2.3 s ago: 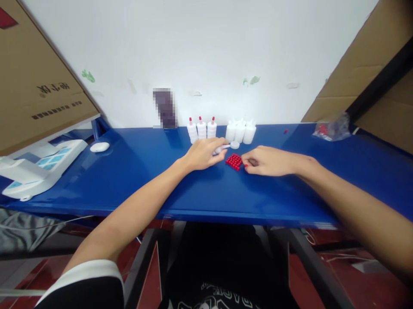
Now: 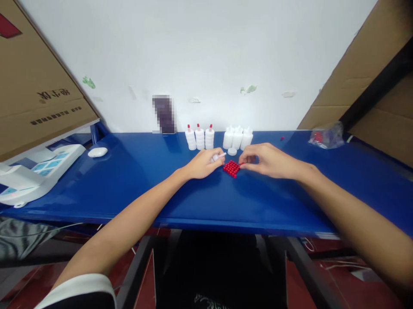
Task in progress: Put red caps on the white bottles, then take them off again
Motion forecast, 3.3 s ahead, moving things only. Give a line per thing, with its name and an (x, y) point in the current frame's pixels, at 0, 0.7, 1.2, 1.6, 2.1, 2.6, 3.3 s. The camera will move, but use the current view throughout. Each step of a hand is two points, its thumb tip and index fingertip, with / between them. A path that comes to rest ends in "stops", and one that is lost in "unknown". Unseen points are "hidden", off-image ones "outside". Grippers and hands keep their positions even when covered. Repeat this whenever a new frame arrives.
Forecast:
small red cap: hidden (242, 175) (239, 174) hidden hidden hidden (217, 148)
left hand: (225, 159)/(223, 164) (226, 159)/(225, 164) (227, 159)/(225, 164) (227, 159)/(226, 164) (226, 156)/(222, 157) (230, 154)/(227, 134) (212, 149)/(213, 156)
right hand: (241, 166)/(240, 167) (246, 177)/(239, 179) (243, 176)/(240, 175) (243, 174)/(243, 177) (236, 161)/(238, 164) (238, 160)/(224, 146) (237, 153)/(231, 144)

